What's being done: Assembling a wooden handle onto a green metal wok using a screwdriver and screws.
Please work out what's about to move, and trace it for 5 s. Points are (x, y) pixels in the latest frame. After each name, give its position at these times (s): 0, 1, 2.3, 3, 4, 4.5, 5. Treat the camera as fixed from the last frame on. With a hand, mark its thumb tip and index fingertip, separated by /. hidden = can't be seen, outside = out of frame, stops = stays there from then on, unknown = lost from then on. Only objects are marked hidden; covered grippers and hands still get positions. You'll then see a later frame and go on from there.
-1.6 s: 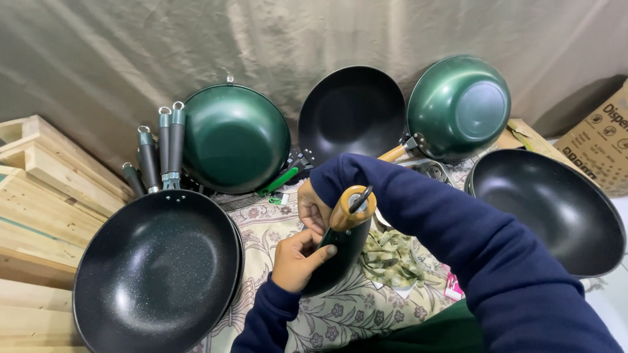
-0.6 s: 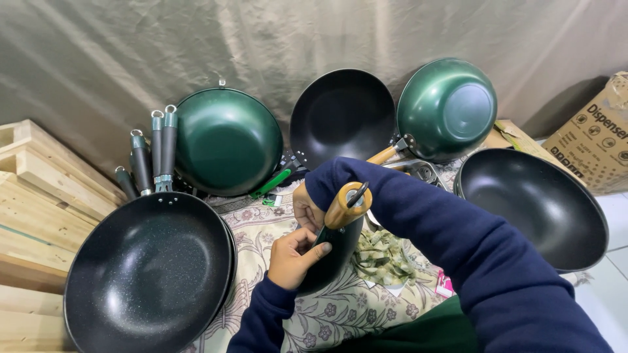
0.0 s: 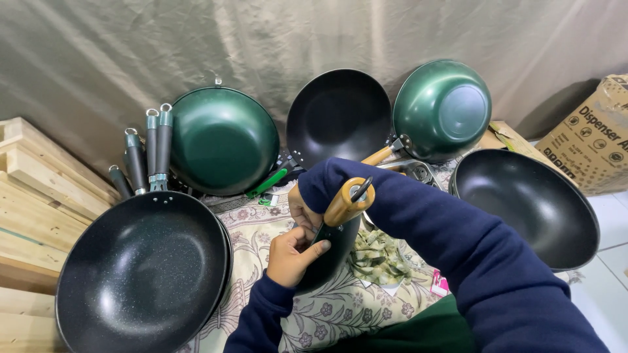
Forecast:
green wok with black interior and wooden handle: (329, 250) (327, 252) (311, 223) (302, 223) (305, 228) stops
small silver nut: hidden hidden hidden hidden (315, 213) (295, 209) (297, 209)
left hand: (325, 246)/(317, 248) (326, 247)/(319, 249) (309, 219)/(306, 217) (294, 211)/(293, 214) (301, 218)/(297, 216) (301, 220)/(297, 220) (303, 219)/(301, 221)
right hand: (326, 219)/(314, 229) (322, 224)/(308, 229) (414, 234)/(408, 229) (416, 258)/(417, 255) (314, 216)/(317, 209) (297, 207)/(299, 204) (298, 209)/(300, 206)

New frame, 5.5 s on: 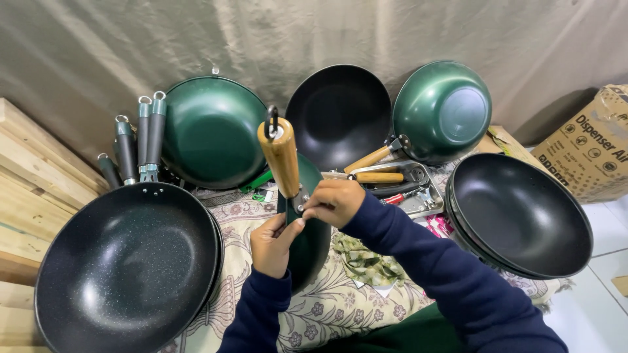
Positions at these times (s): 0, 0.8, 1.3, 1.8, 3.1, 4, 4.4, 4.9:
green wok with black interior and wooden handle: (305, 233) (303, 230) (301, 229) (301, 229) (294, 226) (297, 236) (303, 224) (339, 247)
left hand: (301, 219)/(299, 220) (298, 217)/(294, 215) (299, 216)/(295, 212) (297, 215)/(293, 205) (291, 216)/(286, 210) (294, 223)/(292, 211) (337, 226)/(334, 221) (350, 224)/(347, 201)
right hand: (302, 212)/(309, 210) (303, 214)/(304, 211) (294, 206)/(296, 203) (291, 200)/(291, 200) (287, 201)/(285, 202) (298, 209)/(297, 201) (325, 219)/(326, 180) (370, 210)/(367, 195)

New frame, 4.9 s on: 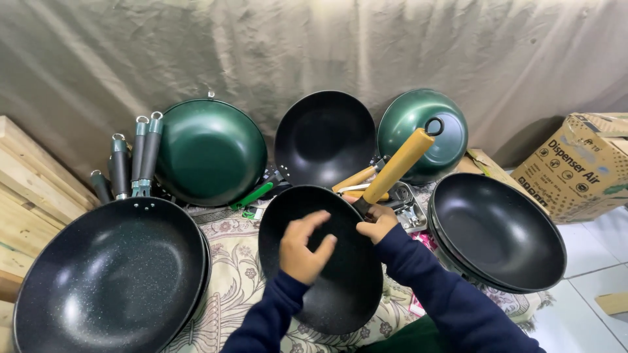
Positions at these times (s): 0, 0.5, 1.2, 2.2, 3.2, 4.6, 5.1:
green wok with black interior and wooden handle: (322, 259) (324, 281) (308, 283) (306, 289) stops
red-handled screwdriver: (379, 216) (379, 216) (379, 216) (379, 216) (379, 216) hidden (390, 162)
left hand: (332, 237)/(329, 215) (275, 229)/(269, 230) (248, 247)/(247, 245) (325, 244)/(324, 226) (359, 254)/(358, 233) (345, 258)/(350, 233) (277, 251)/(270, 224)
right hand: (352, 225)/(350, 211) (352, 238)/(330, 213) (346, 239)/(346, 227) (367, 234)/(365, 230) (367, 251)/(364, 247) (370, 223)/(367, 211) (405, 178)/(400, 179)

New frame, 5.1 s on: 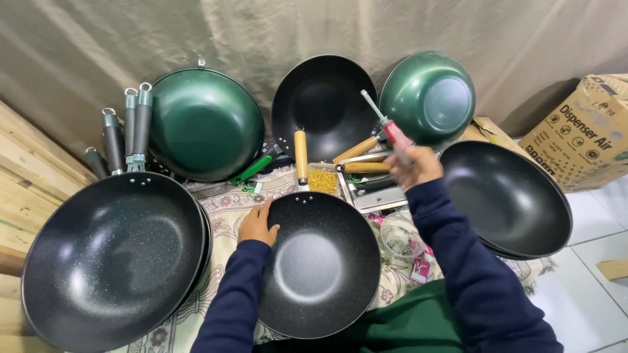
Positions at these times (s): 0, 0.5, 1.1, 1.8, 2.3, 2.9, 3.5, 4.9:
red-handled screwdriver: (391, 130) (299, 227) stops
left hand: (277, 226)/(269, 199) (308, 235)/(297, 219) (304, 242)/(295, 225) (304, 243)/(294, 228) (305, 243)/(295, 228) (314, 253)/(304, 240) (313, 265)/(299, 235) (310, 257)/(291, 231)
right hand: (408, 147)/(402, 148) (298, 257)/(301, 244) (298, 255)/(303, 247) (299, 254)/(303, 249) (299, 256)/(303, 249) (294, 253)/(297, 245) (293, 255)/(294, 243) (297, 246)/(299, 239)

